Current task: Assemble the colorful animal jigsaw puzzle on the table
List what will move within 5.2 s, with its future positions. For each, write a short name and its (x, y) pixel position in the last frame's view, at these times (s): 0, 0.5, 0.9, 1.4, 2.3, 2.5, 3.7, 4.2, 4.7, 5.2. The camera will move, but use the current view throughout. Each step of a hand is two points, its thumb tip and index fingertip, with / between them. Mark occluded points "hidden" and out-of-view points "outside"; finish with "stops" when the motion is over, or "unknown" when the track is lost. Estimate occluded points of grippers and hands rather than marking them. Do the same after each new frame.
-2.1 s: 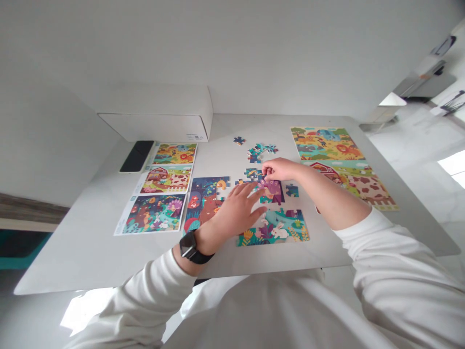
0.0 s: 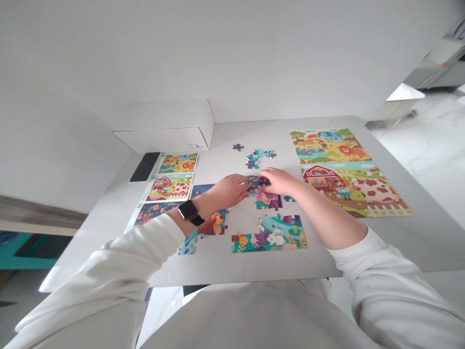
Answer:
teal puzzle piece with dark leaf pattern: (270, 153) (270, 153) (270, 153) (270, 153) (270, 153) (270, 153) (277, 157) (247, 204) (246, 197) (248, 197)
left hand: (248, 193)/(252, 188) (246, 194)/(252, 189) (242, 194)/(251, 187) (242, 195)/(249, 187) (241, 192)/(248, 182) (233, 193)/(238, 179) (234, 192)/(238, 191) (255, 208)/(248, 209) (243, 195)/(240, 202) (242, 197)/(235, 205)
right hand: (261, 188)/(258, 181) (261, 188)/(257, 181) (261, 189)/(254, 185) (261, 189)/(253, 184) (262, 181)/(256, 175) (271, 165)/(267, 160) (277, 158)/(280, 153) (249, 202)/(248, 197) (251, 199)/(253, 192) (253, 201)/(252, 188)

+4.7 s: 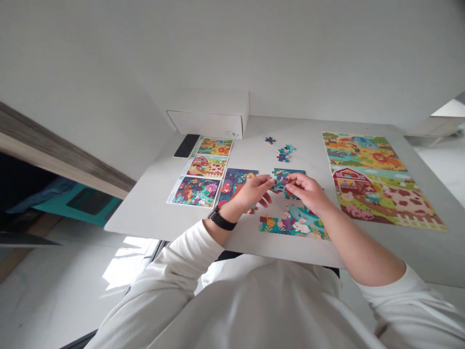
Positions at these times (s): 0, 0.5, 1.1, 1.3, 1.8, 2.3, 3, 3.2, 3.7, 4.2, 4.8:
teal puzzle piece with dark leaf pattern: (280, 182) (281, 183) (290, 191) (276, 199) (233, 218) stops
left hand: (279, 180)/(272, 187) (277, 181)/(268, 189) (226, 192)/(225, 190) (214, 215)/(215, 211) (219, 222)/(221, 217) (223, 224)/(229, 220) (223, 224)/(229, 221) (224, 224)/(229, 221) (223, 224)/(229, 221) (232, 204)/(235, 203) (257, 168)/(254, 172)
right hand: (284, 185)/(284, 181) (286, 188)/(285, 176) (294, 196)/(291, 188) (283, 209)/(278, 203) (237, 225)/(234, 219) (238, 227)/(236, 220) (241, 227)/(238, 224) (241, 229)/(237, 223) (243, 233)/(236, 222) (261, 216)/(257, 211) (306, 160)/(303, 156)

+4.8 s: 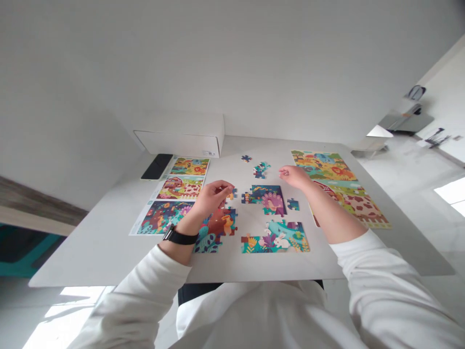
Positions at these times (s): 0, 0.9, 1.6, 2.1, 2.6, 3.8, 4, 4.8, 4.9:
turquoise puzzle piece: (264, 166) (276, 166) (273, 208) (267, 208) (267, 213) (283, 203) (272, 211) stops
left hand: (235, 188)/(232, 191) (230, 186)/(227, 190) (254, 197)/(250, 196) (262, 209)/(258, 206) (263, 215)/(263, 208) (260, 209)/(258, 206) (262, 213)/(261, 208) stops
right hand: (280, 176)/(278, 173) (272, 165)/(279, 164) (276, 205)/(276, 200) (273, 208)/(271, 204) (270, 214)/(268, 208) (284, 208)/(288, 205) (275, 216)/(280, 212) (276, 219)/(273, 211) (276, 218)/(273, 211)

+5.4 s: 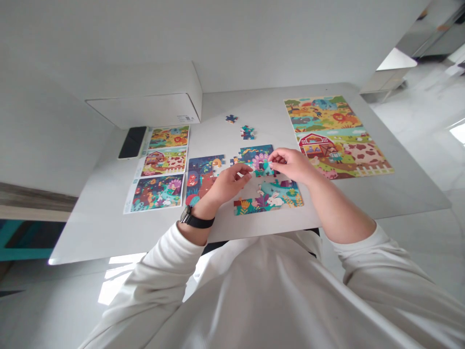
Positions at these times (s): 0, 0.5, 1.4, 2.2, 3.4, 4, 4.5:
turquoise puzzle piece: (267, 167) (269, 172) (273, 173) (258, 177) stops
right hand: (268, 166)/(269, 164) (270, 169)/(273, 167) (278, 171)/(278, 169) (263, 176)/(264, 174) (262, 178)/(262, 174) (262, 174)/(261, 172) (261, 173)/(259, 171)

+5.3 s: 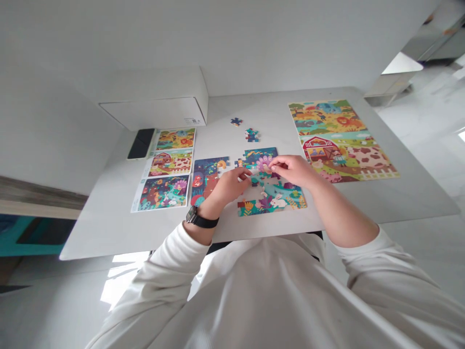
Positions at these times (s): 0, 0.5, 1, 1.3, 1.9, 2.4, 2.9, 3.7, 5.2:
blue puzzle piece with white patch: (252, 138) (252, 138) (252, 138) (252, 138) (252, 138) (252, 138) (250, 137) (256, 161) (242, 159)
dark blue and purple puzzle piece: hidden hidden hidden hidden hidden (286, 165) (286, 165) hidden (296, 162)
left hand: (249, 180)/(251, 177) (243, 181)/(247, 177) (245, 179)/(248, 176) (244, 178)/(248, 174) (250, 185)/(253, 181) (247, 186)/(252, 181) (236, 167)/(240, 166) (250, 166)/(247, 163) (241, 163)/(233, 164)
right hand: (272, 168)/(269, 170) (274, 176)/(266, 173) (273, 173)/(265, 170) (273, 173)/(265, 170) (273, 172)/(266, 170) (275, 155)/(270, 153) (253, 144)/(256, 139) (262, 162)/(267, 160) (298, 166)/(294, 159)

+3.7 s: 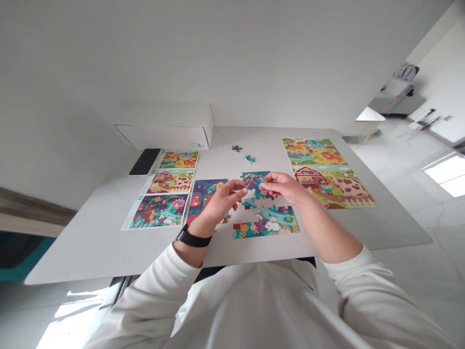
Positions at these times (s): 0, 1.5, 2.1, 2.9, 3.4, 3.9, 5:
blue puzzle piece with white patch: (254, 186) (243, 183) (222, 186) (250, 201) (249, 201) (245, 199) hidden
dark blue and purple puzzle piece: hidden (289, 188) (292, 188) (288, 182) (277, 186) (268, 189) (280, 180)
left hand: (249, 190)/(246, 187) (241, 187)/(233, 187) (223, 192)/(223, 182) (247, 203)/(254, 197) (249, 209)/(252, 198) (245, 206)/(246, 190) (238, 198)/(250, 195)
right hand: (260, 187)/(263, 185) (291, 191)/(287, 185) (292, 186)/(292, 182) (283, 180)/(282, 177) (276, 182)/(274, 180) (271, 190)/(267, 184) (280, 178)/(274, 177)

